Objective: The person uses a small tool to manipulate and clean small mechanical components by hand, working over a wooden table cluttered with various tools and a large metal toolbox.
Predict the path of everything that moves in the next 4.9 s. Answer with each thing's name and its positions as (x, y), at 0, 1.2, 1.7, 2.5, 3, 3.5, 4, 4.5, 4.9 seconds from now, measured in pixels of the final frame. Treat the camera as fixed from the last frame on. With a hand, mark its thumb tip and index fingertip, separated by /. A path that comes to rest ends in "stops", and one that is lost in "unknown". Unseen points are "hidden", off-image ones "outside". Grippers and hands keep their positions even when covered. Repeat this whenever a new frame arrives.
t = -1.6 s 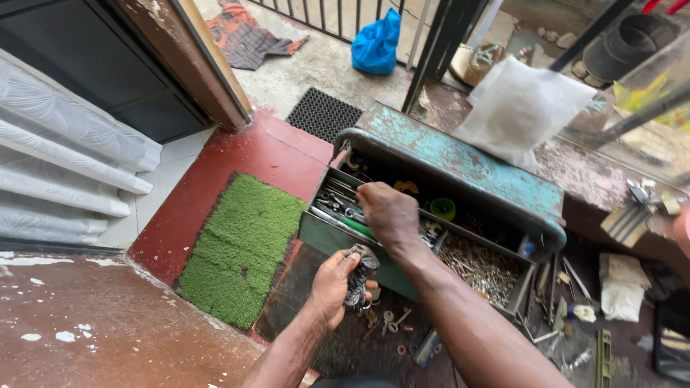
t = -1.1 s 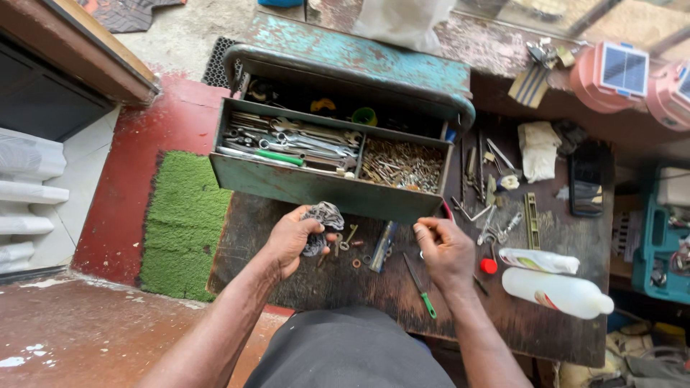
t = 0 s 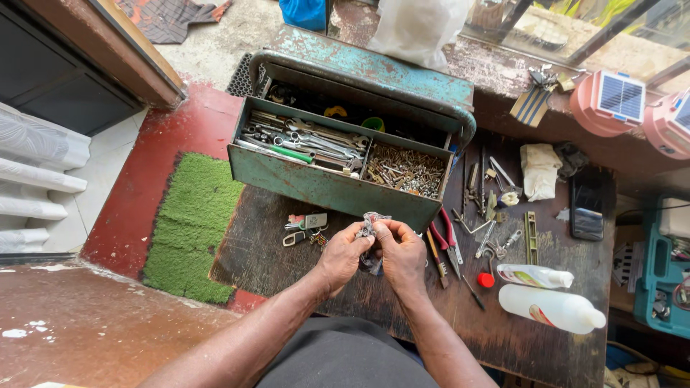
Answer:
crumpled grey rag: (371, 242) (301, 202) (268, 190) (283, 220) (303, 225) (308, 224) (322, 215) (354, 205) (355, 204)
tiny metal wrench: (372, 222) (303, 168) (248, 131) hidden hidden hidden hidden hidden hidden
small thin metal wrench: hidden hidden hidden hidden hidden (326, 258) (341, 225) hidden hidden
left hand: (372, 238)/(381, 228) (292, 177)/(305, 173) (250, 178)/(259, 177) (268, 195)/(279, 208) (298, 200)/(302, 218) (304, 216)/(307, 213) (308, 198)/(324, 201) (353, 209)/(358, 198) (342, 188)/(349, 207)
right hand: (379, 225)/(377, 225) (311, 169)/(311, 166) (248, 133)/(254, 129) (347, 241)/(348, 236) (350, 240)/(345, 231) (332, 262)/(332, 259) (351, 238)/(349, 236) (354, 228)/(344, 215) (349, 219)/(344, 214)

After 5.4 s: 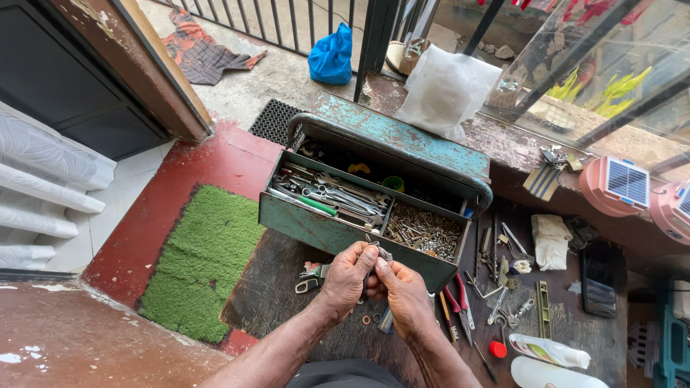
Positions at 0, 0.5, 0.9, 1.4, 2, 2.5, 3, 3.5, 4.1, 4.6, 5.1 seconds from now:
crumpled grey rag: (379, 262) (372, 256) (371, 253) (377, 247) (378, 257) (371, 251) (362, 248) (333, 233) (310, 243) (312, 248) (308, 264)
small thin metal wrench: hidden (372, 245) (372, 243) (377, 244) (385, 246) (409, 235) (370, 234) (344, 217) (300, 175) hidden hidden
left hand: (374, 247)/(379, 262) (370, 248)/(380, 234) (368, 240)/(369, 220) (357, 239)/(378, 226) (385, 257)/(383, 257) (380, 257)/(379, 236) (365, 229)/(369, 230) (332, 218)/(337, 214) (301, 226)/(305, 220) (305, 227)/(309, 222) (299, 232)/(308, 245)
right hand: (382, 261)/(372, 274) (375, 257)/(378, 252) (373, 256)/(380, 261) (383, 251)/(373, 266) (393, 239)/(390, 239) (427, 222)/(418, 238) (377, 234)/(379, 242) (356, 214)/(354, 231) (307, 183)/(309, 179) (318, 178)/(314, 169) (404, 278)/(405, 272)

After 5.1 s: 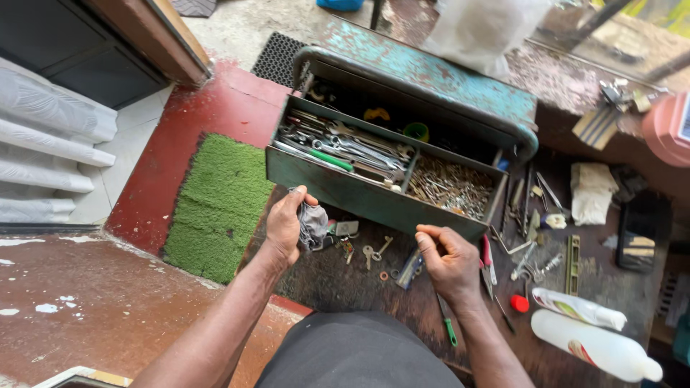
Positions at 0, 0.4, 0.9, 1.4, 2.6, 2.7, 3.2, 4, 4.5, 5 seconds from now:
crumpled grey rag: (313, 224) (326, 224) (320, 230) (312, 225) (364, 229) (359, 228) (321, 204) (316, 214) (310, 227) (343, 232)
small silver metal part: hidden hidden (364, 244) (344, 250) (378, 227) (374, 225) (317, 139) hidden hidden hidden
left hand: (300, 189)/(311, 203) (319, 190)/(328, 205) (313, 199)/(323, 214) (303, 193)/(315, 207) (373, 238)/(375, 219) (365, 229)/(367, 217) (312, 189)/(317, 179) (305, 198)/(310, 187) (304, 205)/(311, 196) (336, 231)/(342, 215)
right hand: (420, 237)/(421, 229) (387, 258)/(388, 247) (361, 257)/(368, 238) (338, 262)/(351, 250) (381, 227)/(378, 236) (376, 222)/(379, 231) (319, 140)/(327, 139) (304, 130)/(314, 134) (398, 243)/(399, 238) (371, 256)/(390, 227)

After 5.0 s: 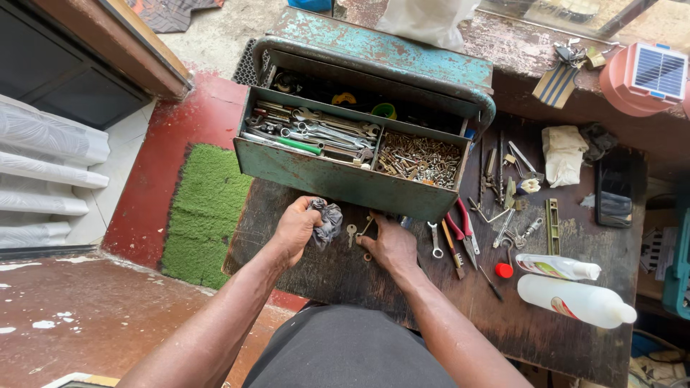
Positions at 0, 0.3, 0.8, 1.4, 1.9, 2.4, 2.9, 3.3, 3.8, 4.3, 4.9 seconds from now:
crumpled grey rag: (327, 221) (346, 222) (370, 232) (361, 233) (349, 214) (336, 218) (339, 221) (337, 223) (336, 221) (324, 227) (333, 233)
long skeleton key: (364, 228) (362, 232) (382, 232) (374, 224) (370, 211) (342, 160) (345, 162) hidden hidden hidden hidden
left hand: (320, 219)/(326, 205) (345, 224)/(349, 212) (377, 231)/(375, 228) (359, 230)/(375, 210) (342, 200)/(343, 194) (333, 207)/(335, 199) (336, 209)/(339, 202) (335, 210)/(338, 203) (335, 209)/(338, 201) (317, 200)/(329, 209) (330, 217)/(339, 215)
right hand: (357, 243)/(375, 215) (368, 233)/(373, 227) (386, 230)/(382, 227) (378, 225)/(377, 219) (374, 205)/(377, 203) (349, 157)/(350, 151) (351, 164)/(350, 160) (353, 162)/(353, 160) (348, 151)/(349, 148) (399, 239)/(399, 234) (347, 251)/(366, 223)

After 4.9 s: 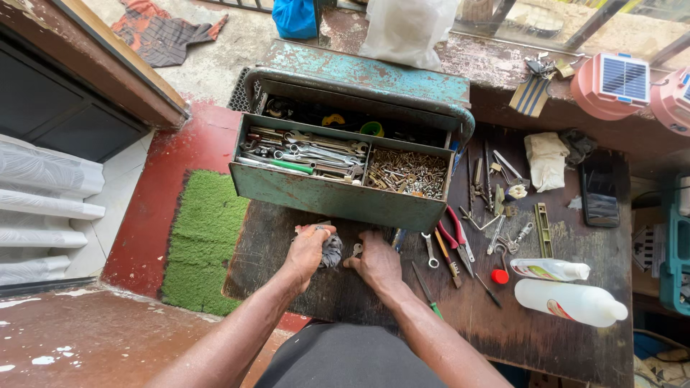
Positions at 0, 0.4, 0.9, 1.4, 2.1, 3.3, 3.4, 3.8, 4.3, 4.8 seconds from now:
crumpled grey rag: (330, 248) (342, 246) (361, 222) (340, 230) (329, 232) (407, 255) (412, 253) (407, 242) (408, 238) (398, 227)
silver combination wrench: (430, 250) (430, 250) (430, 250) (430, 250) (430, 250) (430, 252) (416, 243) (413, 251) (408, 241) (394, 255)
flat silver key: (356, 251) (353, 246) (368, 222) (353, 153) hidden hidden hidden hidden hidden hidden
left hand: (326, 232)/(335, 230) (338, 234)/(346, 227) (362, 228)/(361, 220) (343, 228)/(348, 211) (330, 224)/(334, 218) (404, 253)/(415, 252) (410, 253)/(421, 253) (405, 231)/(400, 210) (391, 222)/(401, 210) (389, 201)/(398, 199)
right hand: (345, 265)/(362, 236) (352, 246)/(357, 244) (369, 221)/(371, 216) (363, 156)/(363, 146) (338, 156)/(339, 150) (427, 270)/(430, 274) (413, 264)/(414, 268) (400, 260)/(405, 265) (406, 256)/(410, 258) (397, 259)/(402, 260)

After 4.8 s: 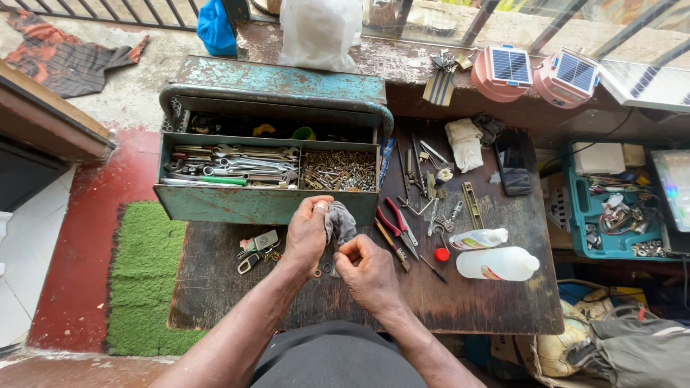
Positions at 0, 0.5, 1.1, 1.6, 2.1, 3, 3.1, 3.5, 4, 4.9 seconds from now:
crumpled grey rag: (337, 224) (328, 215) (345, 193) (345, 197) (361, 188) (379, 192) (383, 204) (365, 222) (311, 232) (253, 239)
silver combination wrench: (335, 251) (325, 231) (345, 207) hidden hidden (402, 192) (397, 187) (377, 168) (354, 146) (182, 151)
left hand: (324, 200)/(334, 198) (321, 186)/(328, 185) (321, 180)/(340, 175) (328, 172)/(342, 175) (354, 178)/(356, 171) (373, 190)/(379, 180) (382, 189)/(388, 178) (367, 209)/(356, 169) (308, 219)/(317, 214) (246, 225)/(255, 218)
right hand: (338, 254)/(344, 255) (329, 246)/(330, 243) (350, 216)/(352, 213) (333, 220)/(335, 217) (355, 213)/(356, 211) (413, 188)/(405, 183) (396, 181)/(392, 178) (371, 192)/(369, 199) (377, 124)/(373, 127) (194, 152)/(204, 148)

